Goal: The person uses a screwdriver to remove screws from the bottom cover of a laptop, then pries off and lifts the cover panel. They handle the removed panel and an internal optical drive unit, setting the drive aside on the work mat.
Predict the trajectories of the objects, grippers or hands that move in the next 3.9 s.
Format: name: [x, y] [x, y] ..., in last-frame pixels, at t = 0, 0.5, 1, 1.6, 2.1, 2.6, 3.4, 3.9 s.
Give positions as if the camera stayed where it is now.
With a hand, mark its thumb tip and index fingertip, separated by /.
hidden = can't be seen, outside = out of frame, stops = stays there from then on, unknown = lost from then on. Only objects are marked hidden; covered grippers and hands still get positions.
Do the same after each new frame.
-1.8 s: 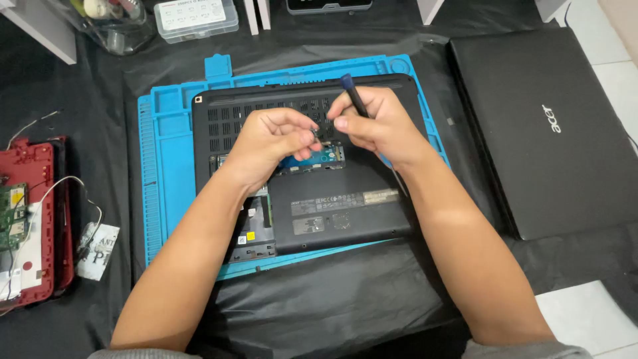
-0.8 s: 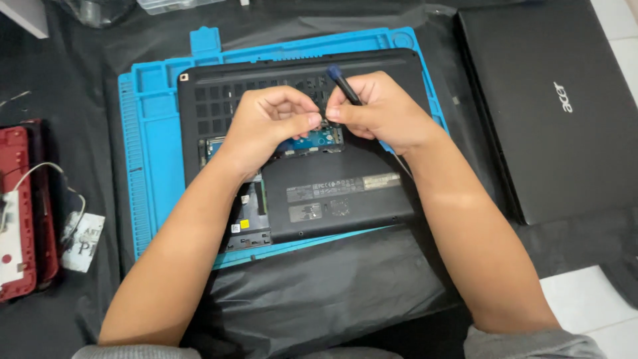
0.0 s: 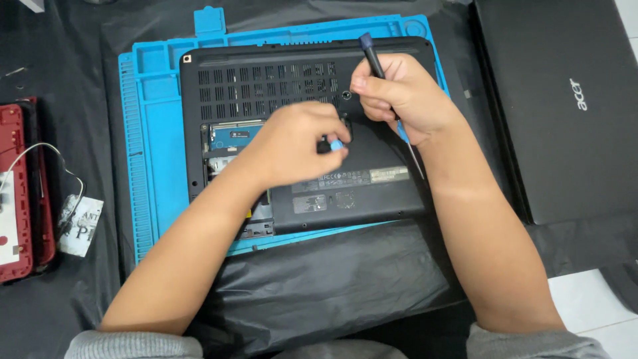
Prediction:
black and blue screwdriver: [392, 108] [385, 113] [381, 125] [382, 104] [472, 63] [432, 45] [440, 49] [403, 124]
small blue magnetic screw holder: [337, 146] [340, 163] stops
tiny black screw: hidden hidden hidden [338, 96] [331, 94] [324, 85] [327, 94] [311, 203]
left hand: [343, 154]/[343, 143] [343, 120]/[347, 95] [344, 111]/[337, 100] [333, 97]/[333, 102] [324, 93]/[331, 100] [321, 90]/[328, 97] [322, 91]/[328, 99] [309, 84]/[301, 88]
right hand: [355, 80]/[361, 88] [351, 87]/[352, 97] [346, 100]/[353, 112] [371, 44]/[363, 76] [540, 17]/[513, 1] [503, 14]/[495, 15] [500, 8]/outside [439, 97]/[494, 24]

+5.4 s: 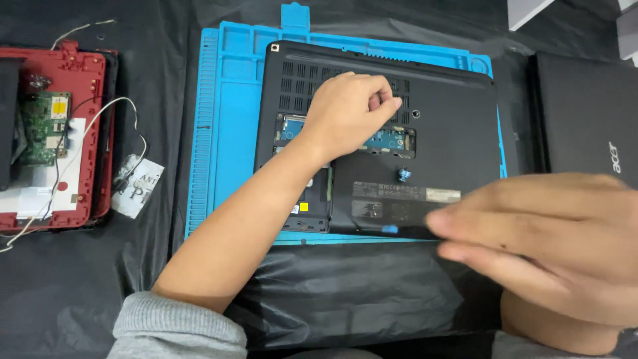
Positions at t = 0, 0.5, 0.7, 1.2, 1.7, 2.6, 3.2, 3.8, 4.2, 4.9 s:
black and blue screwdriver: [419, 231] [417, 232] [409, 232] [416, 227] [405, 214] [408, 229] [405, 220] [396, 223] [402, 218] [420, 221]
left hand: [398, 106]/[383, 109] [397, 113]/[383, 113] [391, 77]/[393, 83] [387, 68]/[385, 77] [389, 73]/[387, 81] [392, 110]/[384, 104] [334, 242]/[352, 211] [327, 238]/[352, 209] [330, 237]/[350, 210] [388, 232]/[388, 219]
right hand: [451, 252]/[448, 216] [426, 271]/[428, 210] [437, 241]/[438, 221] [420, 248]/[418, 195] [408, 242]/[404, 166] [426, 235]/[404, 206] [430, 236]/[403, 204] [422, 241]/[428, 219] [389, 229]/[402, 195] [398, 238]/[398, 207]

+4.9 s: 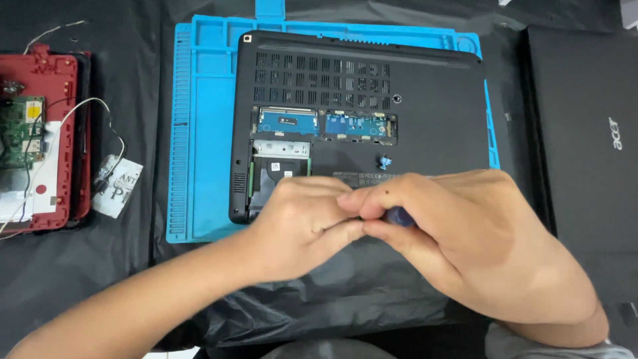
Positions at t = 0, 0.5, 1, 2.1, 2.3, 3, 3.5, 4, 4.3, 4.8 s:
black and blue screwdriver: [393, 215] [488, 142] [428, 116] [406, 134] [407, 134] [460, 113] [446, 116] [528, 97] stops
small blue magnetic screw holder: [384, 162] [386, 161] [383, 154] [385, 155] [385, 154] [392, 192] stops
tiny black screw: hidden hidden hidden hidden hidden [411, 133] [383, 126] [387, 138] [386, 142] [376, 138]
left hand: [366, 226]/[366, 213] [379, 183]/[384, 152] [382, 165]/[384, 144] [381, 162]/[390, 108] [382, 161]/[391, 108] [395, 167]/[398, 131] [376, 131]/[373, 119] [378, 140]/[379, 132] [379, 151]/[377, 143] [368, 142]/[362, 143]
right hand: [370, 233]/[369, 201] [508, 116]/[505, 90] [413, 139]/[408, 124] [395, 154]/[401, 149] [397, 152]/[408, 151] [420, 140]/[422, 126] [400, 132]/[394, 125] [634, 25]/[590, 71] outside/[600, 77] outside/[603, 81]

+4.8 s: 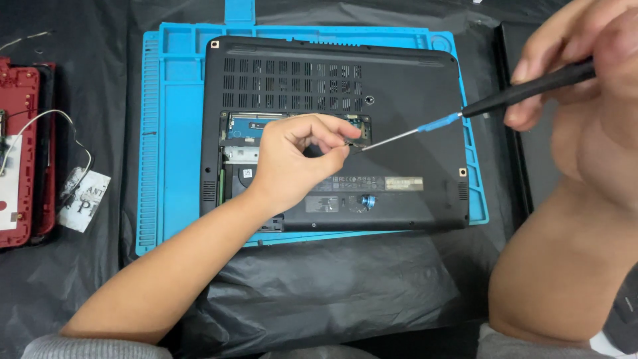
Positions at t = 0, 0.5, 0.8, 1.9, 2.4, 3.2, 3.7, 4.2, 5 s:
black and blue screwdriver: [498, 100] [495, 86] [497, 78] hidden hidden [476, 82] [459, 88] [445, 103] [588, 198]
tiny black screw: [352, 146] [352, 141] [362, 134] hidden [355, 136] [360, 144] [358, 148] hidden hidden
left hand: [344, 150]/[338, 152] [345, 149]/[339, 148] [345, 147]/[340, 122] [354, 135]/[344, 129] [353, 140]/[340, 140] [351, 157]/[338, 157] [356, 162]/[342, 160] [360, 170]/[346, 160] [386, 194]/[382, 158]
right hand: [629, 39]/[567, 82] [605, 32]/[559, 80] [606, 24]/[560, 74] unknown

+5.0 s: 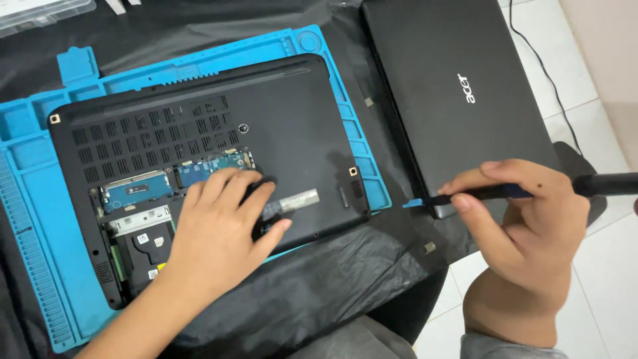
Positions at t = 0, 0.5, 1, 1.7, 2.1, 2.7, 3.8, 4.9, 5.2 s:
black and blue screwdriver: [449, 198] [426, 202] [429, 204] [410, 212] [414, 198] [416, 208] [417, 209] [480, 170] [348, 147]
left hand: [282, 224]/[269, 188] [322, 256]/[340, 193] [330, 250]/[342, 195] [334, 249]/[344, 199] [338, 245]/[346, 201] [337, 244]/[343, 201] [338, 240]/[342, 200] [315, 227]/[325, 189] [280, 252]/[284, 236]
right hand: [462, 187]/[500, 164] [443, 200]/[444, 162] [441, 198]/[455, 148] [437, 220]/[427, 189] [423, 184]/[444, 150] [426, 194]/[435, 159] [421, 187]/[452, 155] [521, 138]/[534, 81] [320, 170]/[310, 135]

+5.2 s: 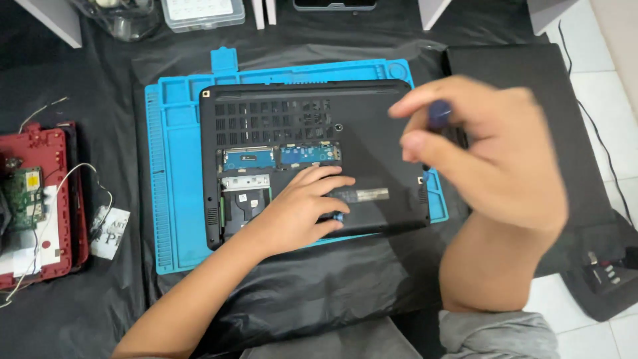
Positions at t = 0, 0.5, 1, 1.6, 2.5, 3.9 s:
black and blue screwdriver: [439, 120] [339, 173] [354, 164] [362, 169] [304, 192] [354, 175]
small blue magnetic screw holder: [338, 215] [307, 182] [311, 186] [303, 281] stops
tiny black screw: hidden hidden hidden [325, 177] [222, 204] [236, 207]
left hand: [337, 227]/[343, 213] [311, 195]/[305, 177] [315, 198]/[311, 180] [321, 206]/[319, 178] [222, 204]/[209, 203] [238, 214]/[217, 214]
right hand: [414, 135]/[409, 109] [322, 200]/[319, 177] [343, 175]/[337, 168] [333, 180]/[338, 167] [302, 198]/[286, 181] [405, 168]/[406, 155]

